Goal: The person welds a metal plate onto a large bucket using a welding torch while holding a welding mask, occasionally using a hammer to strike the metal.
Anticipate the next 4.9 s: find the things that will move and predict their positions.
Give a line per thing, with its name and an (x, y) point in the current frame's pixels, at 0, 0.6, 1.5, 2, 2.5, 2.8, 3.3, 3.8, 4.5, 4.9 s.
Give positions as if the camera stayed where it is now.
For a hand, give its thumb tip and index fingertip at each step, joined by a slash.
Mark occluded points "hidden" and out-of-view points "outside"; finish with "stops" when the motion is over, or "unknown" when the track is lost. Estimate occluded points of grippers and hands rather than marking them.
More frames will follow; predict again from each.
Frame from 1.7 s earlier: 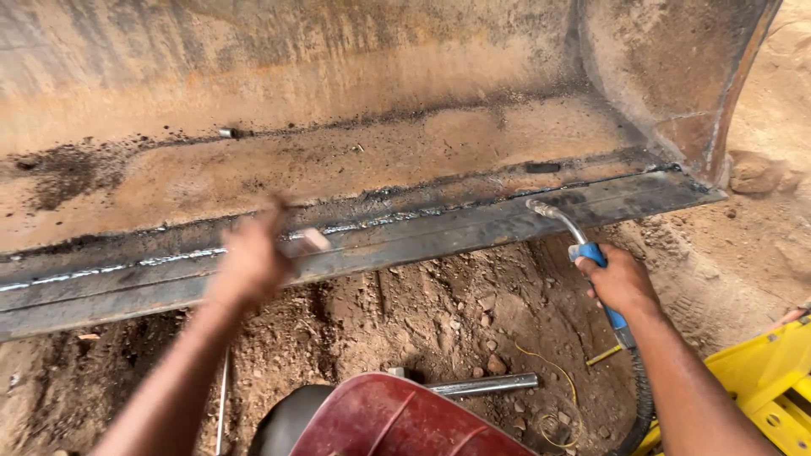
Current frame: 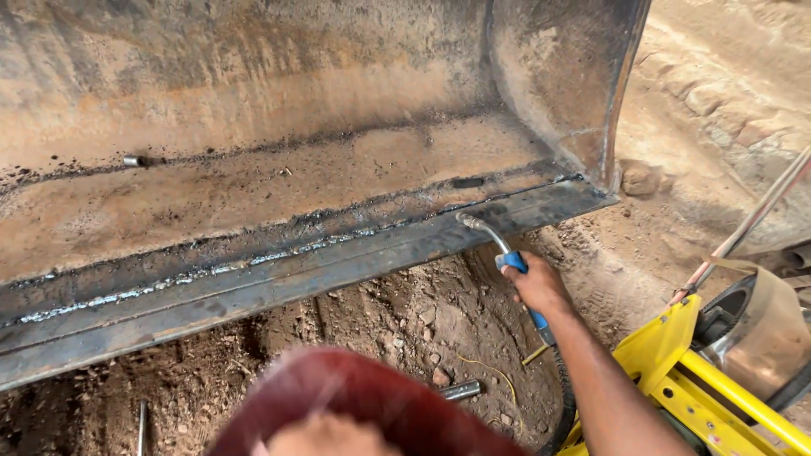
dark red handheld welding mask: (355, 408) (297, 223) (326, 227) (320, 227) (317, 226) (313, 224) (313, 221) (303, 222) (304, 219) (308, 217)
blue-handled welding torch: (514, 265) (513, 258) (515, 251) (512, 257) (515, 255) (523, 251) (525, 253) (528, 254) (565, 239) (529, 245)
left hand: (427, 437)/(376, 412) (316, 221)/(310, 241) (332, 231)/(317, 249) (331, 230)/(316, 249) (329, 230)/(318, 251) stops
right hand: (503, 268)/(508, 262) (504, 262)/(508, 261) (504, 254)/(509, 250) (500, 261)/(509, 260) (505, 260)/(510, 258) (513, 253)/(519, 254) (515, 256)/(519, 254) (519, 256)/(524, 256) (552, 238)/(557, 244) (520, 245)/(522, 248)

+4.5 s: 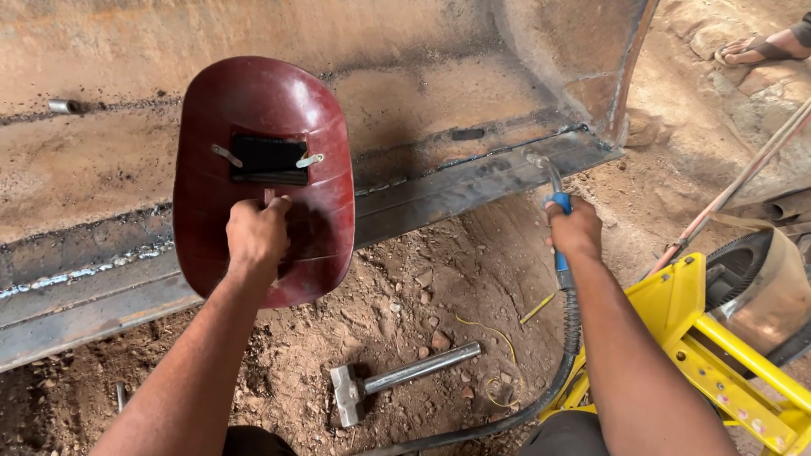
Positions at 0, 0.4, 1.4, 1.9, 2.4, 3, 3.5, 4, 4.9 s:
dark red handheld welding mask: (265, 182) (266, 183) (283, 175) (300, 170) (303, 170) (317, 172) (396, 176) (319, 169) (317, 169)
blue-handled welding torch: (559, 206) (522, 214) (548, 209) (543, 205) (553, 209) (538, 207) stops
left hand: (286, 199)/(280, 224) (288, 198)/(280, 225) (303, 199)/(302, 211) (313, 197)/(312, 210) (317, 197)/(311, 215) (327, 199)/(321, 210) (389, 210)/(379, 204) (332, 193)/(326, 201) (329, 195)/(327, 199)
right hand: (546, 206)/(549, 211) (512, 214)/(513, 217) (549, 202)/(540, 211) (551, 193)/(533, 202) (559, 196)/(544, 206) (541, 196)/(529, 206) (538, 196)/(531, 208) stops

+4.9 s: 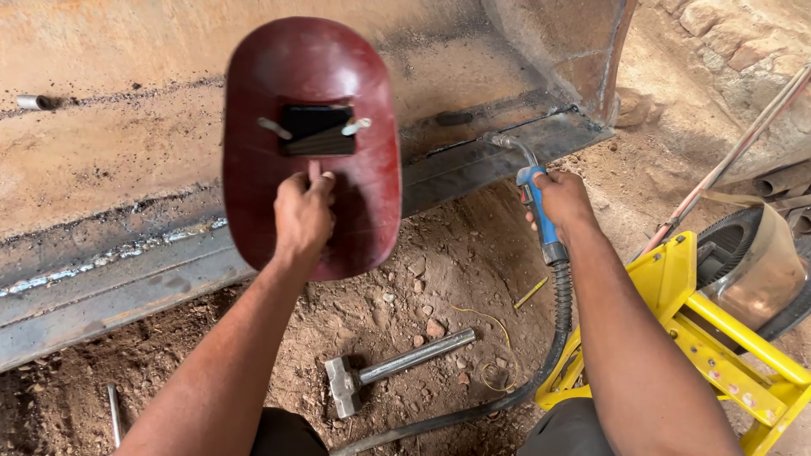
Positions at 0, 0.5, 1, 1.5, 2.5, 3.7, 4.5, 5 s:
dark red handheld welding mask: (313, 149) (440, 174) (486, 176) (480, 175) (477, 172) (432, 152) (309, 144) (339, 144)
blue-handled welding torch: (533, 186) (545, 227) (564, 268) (558, 258) (559, 254) (541, 205) (536, 191) (535, 190)
left hand: (326, 176)/(324, 181) (428, 210)/(416, 200) (468, 220)/(450, 218) (463, 220)/(447, 217) (460, 215)/(447, 215) (419, 189)/(411, 181) (319, 164)/(322, 187) (347, 167)/(338, 177)
right hand: (535, 174)/(526, 184) (529, 177)/(522, 185) (569, 158)/(546, 152) (568, 155)/(540, 150) (558, 195)/(537, 191) (540, 177)/(531, 182) (537, 177)/(527, 186) (536, 178)/(525, 187)

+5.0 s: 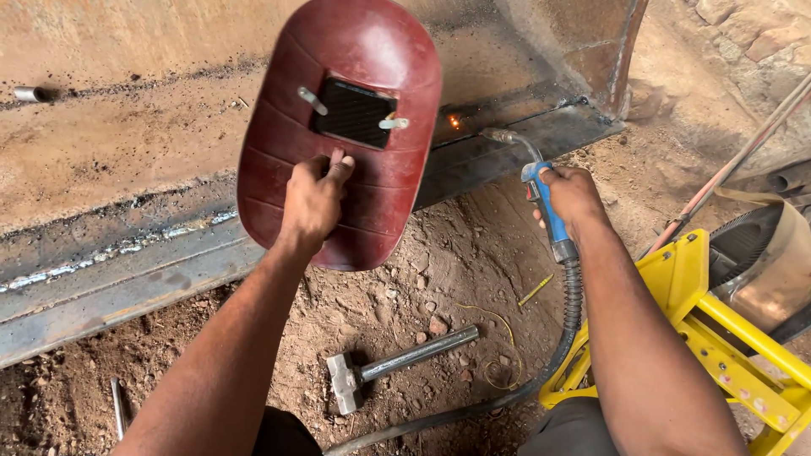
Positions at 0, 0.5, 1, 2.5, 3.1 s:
dark red handheld welding mask: (340, 133) (448, 170) (453, 171) (453, 170) (448, 161)
blue-handled welding torch: (540, 182) (555, 224) (555, 227) (551, 225) (551, 221)
left hand: (348, 157)/(338, 167) (434, 197)/(422, 184) (442, 201)/(431, 189) (442, 198)/(428, 193) (438, 192)/(422, 194)

